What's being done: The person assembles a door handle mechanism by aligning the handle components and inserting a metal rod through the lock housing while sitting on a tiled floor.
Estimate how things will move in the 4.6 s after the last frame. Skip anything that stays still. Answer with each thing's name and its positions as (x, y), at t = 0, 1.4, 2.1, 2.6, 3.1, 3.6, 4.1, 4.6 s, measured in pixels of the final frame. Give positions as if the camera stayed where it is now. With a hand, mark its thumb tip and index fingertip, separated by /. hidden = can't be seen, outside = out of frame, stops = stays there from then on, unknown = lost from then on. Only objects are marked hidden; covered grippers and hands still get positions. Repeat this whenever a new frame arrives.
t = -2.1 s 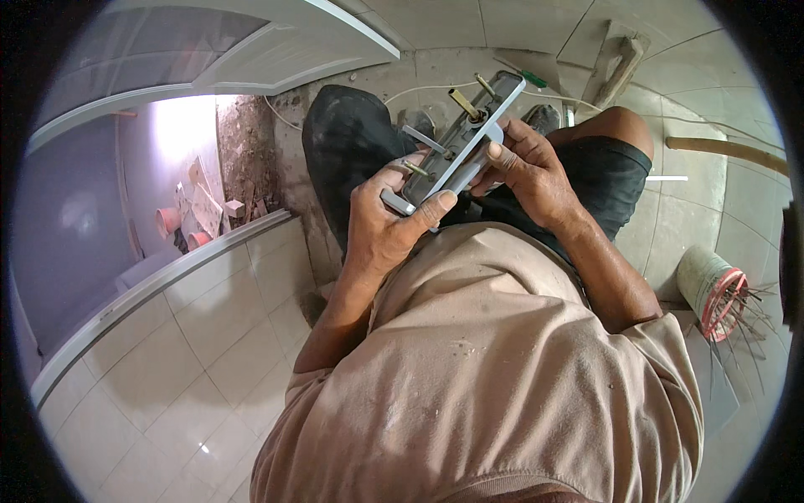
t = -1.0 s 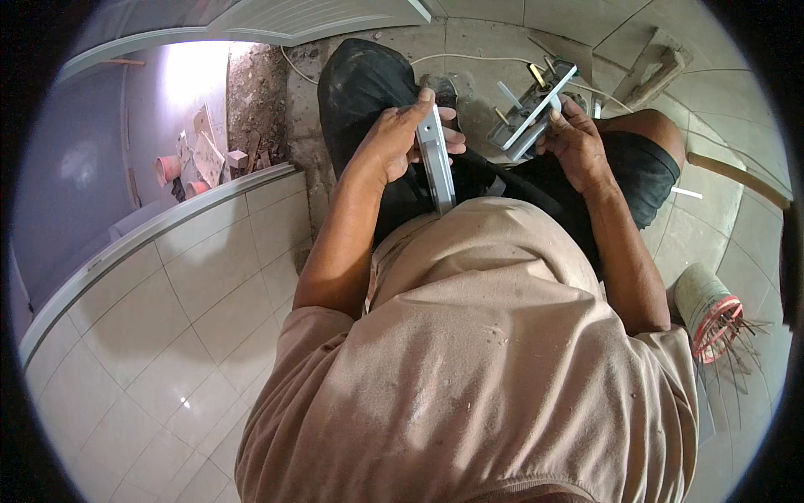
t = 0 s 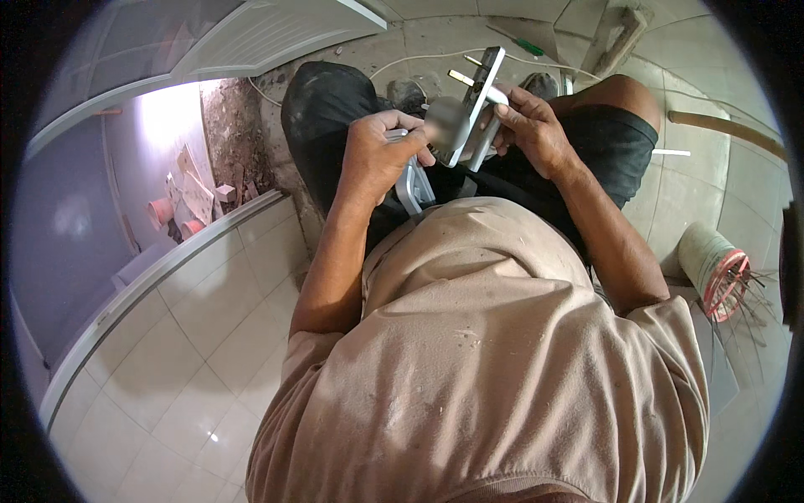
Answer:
silver door handle plate with thumb-turn: (412, 181) (412, 183) (412, 183) (412, 184) (421, 190) (406, 159) (403, 160) (392, 160)
small brass screw: hidden (434, 133) (433, 135) (432, 134) (445, 142) (452, 150) (451, 149) (440, 153)
left hand: (431, 132)/(428, 130) (426, 119)/(420, 129) (423, 127)/(421, 127) (419, 123)/(418, 125) (437, 133)/(430, 138) (440, 141)/(438, 142) (438, 140)/(435, 147) (426, 144)/(423, 135)
right hand: (496, 106)/(483, 102) (494, 104)/(479, 101) (493, 104)/(476, 98) (494, 104)/(476, 98) (497, 106)/(474, 94) (499, 108)/(474, 99) (497, 108)/(474, 102) (491, 110)/(467, 101)

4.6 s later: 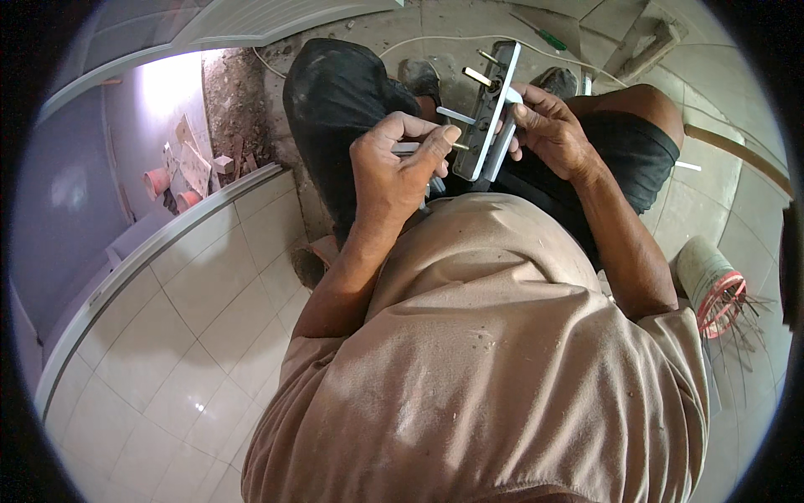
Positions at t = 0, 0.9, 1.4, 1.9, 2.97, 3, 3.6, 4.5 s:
silver door handle plate with brass spindle: (487, 112) (502, 108) (613, 90) (512, 115) (469, 128) stops
silver door handle plate with thumb-turn: (407, 148) (416, 184) (407, 171) (417, 139) (403, 139) (404, 140) (402, 143) (398, 150)
small brass screw: (489, 57) (508, 50) (641, 37) (499, 56) (450, 80) stops
left hand: (446, 135)/(443, 124) (423, 132)/(423, 130) (410, 122)/(409, 127) (455, 81)/(447, 69) (437, 76)/(434, 83) (437, 77)/(432, 83) (444, 67)/(436, 77) (444, 74)/(435, 81)
right hand: (517, 105)/(490, 92) (530, 102)/(506, 92) (632, 94)/(615, 72) (546, 105)/(519, 91) (499, 120)/(477, 114) stops

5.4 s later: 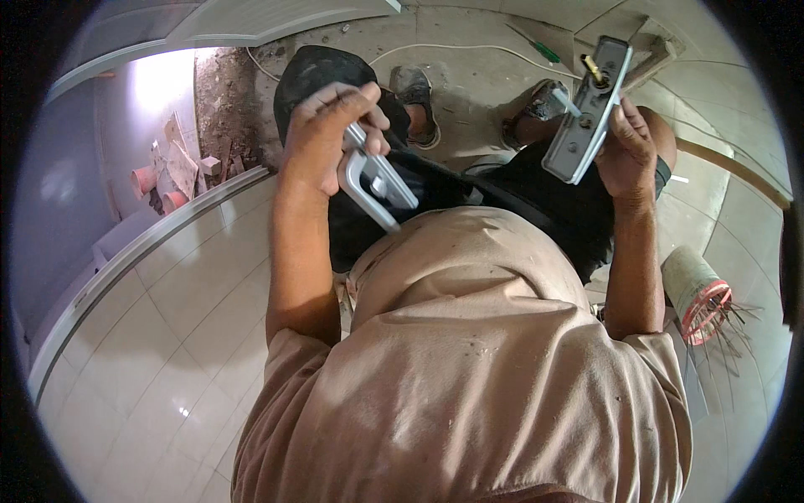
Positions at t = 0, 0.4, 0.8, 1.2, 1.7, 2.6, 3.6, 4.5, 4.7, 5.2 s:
silver door handle plate with brass spindle: (588, 112) (520, 119) (462, 137) (454, 154) (463, 149) (467, 150) (474, 143) (463, 150) (465, 148) (465, 141)
silver door handle plate with thumb-turn: (378, 170) (410, 169) (386, 169) (383, 175) (388, 165) (399, 158) (407, 156) (413, 155) (413, 152) (428, 142)
left hand: (371, 86)/(373, 106) (425, 179)/(422, 137) (350, 117)/(407, 90) (342, 116)/(419, 88) (350, 104)/(423, 80) (367, 96)/(432, 78) (382, 91)/(439, 97) (387, 106)/(429, 72) (388, 108)/(431, 65) (419, 93)/(445, 71)
right hand: (616, 104)/(593, 81) (552, 106)/(528, 97) (495, 113)/(470, 109) (488, 133)/(462, 126) (499, 126)/(471, 121) (499, 125)/(470, 119) (509, 136)/(481, 110) (497, 145)/(473, 125) (502, 141)/(474, 124) (498, 117)/(477, 122)

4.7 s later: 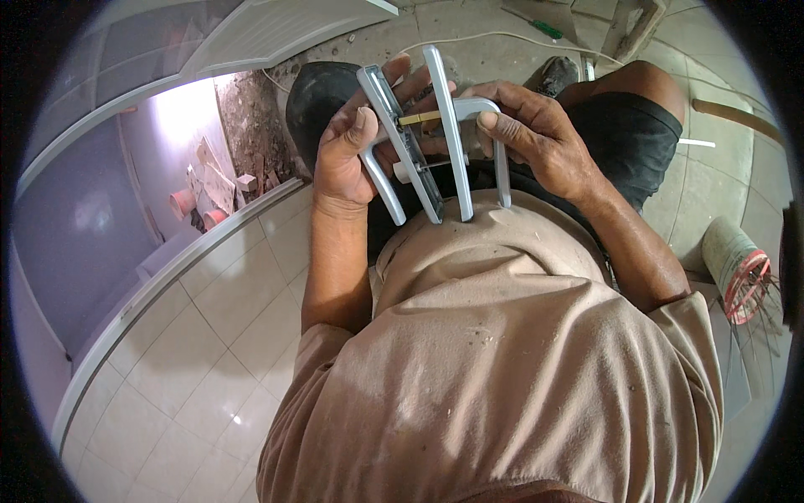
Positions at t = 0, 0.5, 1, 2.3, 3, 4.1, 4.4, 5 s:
silver door handle plate with brass spindle: (452, 132) (455, 126) (467, 128) (477, 82) (465, 67) (432, 80) (437, 81) (453, 76)
silver door handle plate with thumb-turn: (403, 143) (419, 133) (436, 136) (457, 78) (447, 64) (407, 84) (412, 82) (431, 79)
left hand: (367, 109)/(409, 62) (398, 90)/(425, 65) (424, 86)/(447, 91) (486, 101)/(464, 69) (484, 101)/(443, 48) (444, 103)/(410, 62) (446, 103)/(418, 58) (480, 127)/(424, 47)
right hand: (482, 118)/(460, 108) (479, 97)/(465, 106) (495, 86)/(488, 113) (503, 85)/(491, 77) (490, 83)/(480, 62) (454, 118)/(453, 90) (469, 138)/(480, 109) (460, 135)/(474, 119)

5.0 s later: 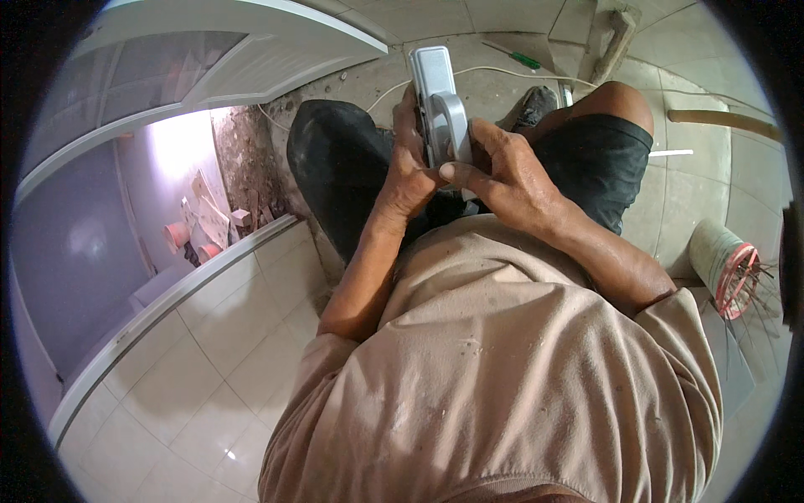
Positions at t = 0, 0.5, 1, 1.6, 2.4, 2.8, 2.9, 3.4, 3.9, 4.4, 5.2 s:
silver door handle plate with brass spindle: (442, 113) (452, 116) (453, 122) (453, 124) (455, 124) (463, 121) (467, 119) (489, 115) (504, 83) (486, 82) (494, 92)
silver door handle plate with thumb-turn: (422, 116) (427, 114) (430, 118) (431, 121) (429, 118) (437, 116) (439, 113) (422, 101) (405, 83) (376, 59) (392, 63)
left hand: (467, 159)/(415, 86) (487, 147)/(415, 83) (474, 153)/(420, 88) (472, 162)/(426, 91) (478, 161)/(419, 87) (480, 160)/(425, 89) (469, 152)/(424, 87) (420, 114)/(400, 71) (407, 87)/(401, 65) (380, 60)/(376, 49) (395, 58)/(391, 58)
right hand: (450, 166)/(462, 152) (463, 152)/(482, 140) (463, 162)/(478, 145) (486, 160)/(496, 130) (461, 168)/(472, 147) (477, 140)/(488, 134) (485, 129)/(489, 130) (520, 103)/(504, 108) (525, 65)/(506, 77) (503, 79)/(496, 83) (509, 88)/(512, 92)

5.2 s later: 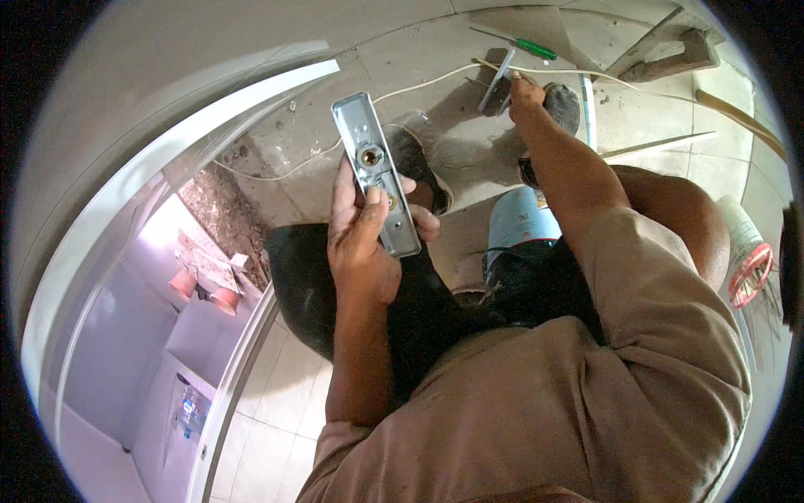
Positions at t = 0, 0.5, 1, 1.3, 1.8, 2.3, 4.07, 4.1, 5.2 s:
silver door handle plate with thumb-turn: (376, 175) (326, 273) (424, 401) (432, 411) (431, 421) (442, 434) (497, 424) stops
left hand: (381, 184)/(368, 147) (339, 330)/(330, 205) (426, 423)/(424, 364) (406, 431)/(440, 393) (405, 441)/(438, 413) (419, 465)/(433, 396) (499, 444)/(467, 451) (498, 444)/(467, 451) (496, 440)/(462, 445)
right hand: (515, 73)/(518, 74) (420, 113)/(394, 143) (461, 430)/(453, 385) (470, 420)/(474, 402) (492, 408)/(491, 407) (489, 457)/(478, 409) (512, 394)/(494, 419) (513, 395)/(493, 419) (513, 415)/(486, 410)

